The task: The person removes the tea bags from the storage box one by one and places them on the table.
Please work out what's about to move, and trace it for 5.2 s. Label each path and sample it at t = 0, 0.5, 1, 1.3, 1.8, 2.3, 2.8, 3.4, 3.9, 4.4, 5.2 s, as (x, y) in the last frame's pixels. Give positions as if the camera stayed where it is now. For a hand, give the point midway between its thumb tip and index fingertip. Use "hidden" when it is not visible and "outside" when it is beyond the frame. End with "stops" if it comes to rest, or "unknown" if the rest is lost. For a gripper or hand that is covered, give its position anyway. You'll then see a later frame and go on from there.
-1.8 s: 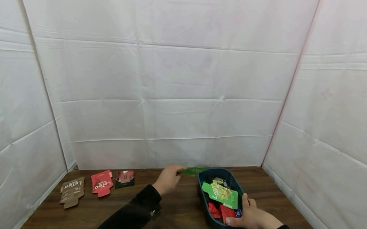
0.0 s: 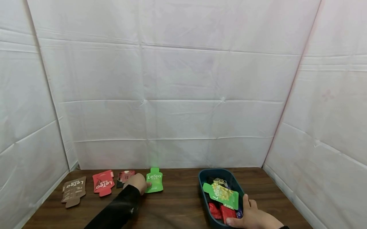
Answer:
green LeTea pouch: (222, 194) (222, 194) (222, 194) (222, 194) (227, 198) (229, 200) (228, 189) (205, 163) (184, 172) (176, 175) (177, 179)
dark teal storage box: (222, 198) (222, 198) (222, 199) (224, 199) (223, 198) (223, 198) (223, 198) (229, 199) (232, 198) stops
left hand: (151, 184) (151, 184) (191, 168) (215, 179) (224, 193) (220, 196) (222, 189) (203, 168) (183, 175) (180, 177) (167, 182)

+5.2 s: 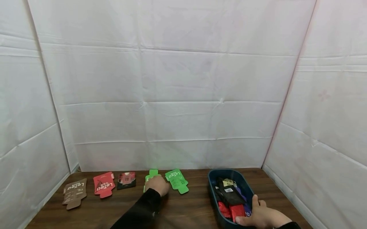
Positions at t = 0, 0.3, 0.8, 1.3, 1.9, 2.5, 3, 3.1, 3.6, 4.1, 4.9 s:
green LeTea pouch: (177, 181) (177, 181) (177, 181) (177, 178) (170, 177) (178, 174) stops
black and green tea sachet: (231, 195) (231, 195) (231, 195) (231, 195) (231, 195) (231, 195) (231, 195) (231, 195) (238, 201) (235, 194) (186, 171)
left hand: (167, 183) (164, 183) (162, 179) (186, 185) (178, 188) (207, 173) (233, 190) (233, 193) (229, 202) (230, 191) (182, 169)

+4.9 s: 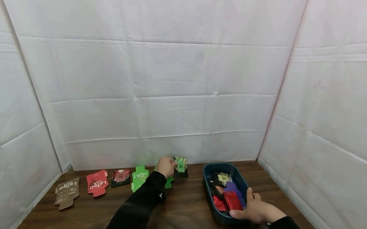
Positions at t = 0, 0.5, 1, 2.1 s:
black and green tea sachet: (181, 167) (183, 174) (185, 176) (184, 177)
left hand: (177, 165) (179, 169) (180, 170) (239, 196)

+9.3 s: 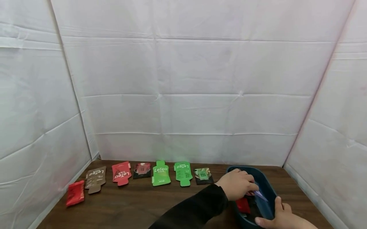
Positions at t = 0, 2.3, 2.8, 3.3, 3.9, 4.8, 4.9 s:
purple LeTea pouch: (259, 195) (121, 194) (114, 195) (105, 195) (111, 197) stops
left hand: (253, 187) (120, 192) (125, 202) (139, 195) (210, 175) (252, 193) (252, 195)

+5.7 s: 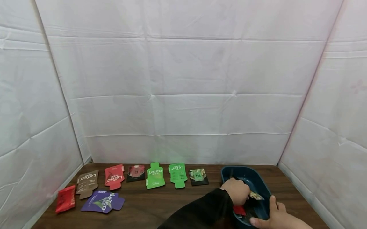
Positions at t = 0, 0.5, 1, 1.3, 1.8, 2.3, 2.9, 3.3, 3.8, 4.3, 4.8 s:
black and yellow tea sachet: (255, 196) (228, 156) (205, 197) (210, 199) (209, 198) (217, 202) (210, 197) (205, 194) stops
black and yellow tea sachet: hidden (240, 187) (240, 187) (240, 187) (240, 187) (240, 187) (240, 187) (244, 190) (249, 193) (247, 191) (244, 189)
left hand: (246, 196) (219, 158) (198, 192) (202, 195) (200, 187) (220, 181) (247, 183) (246, 193) (244, 195) (245, 194) (242, 182)

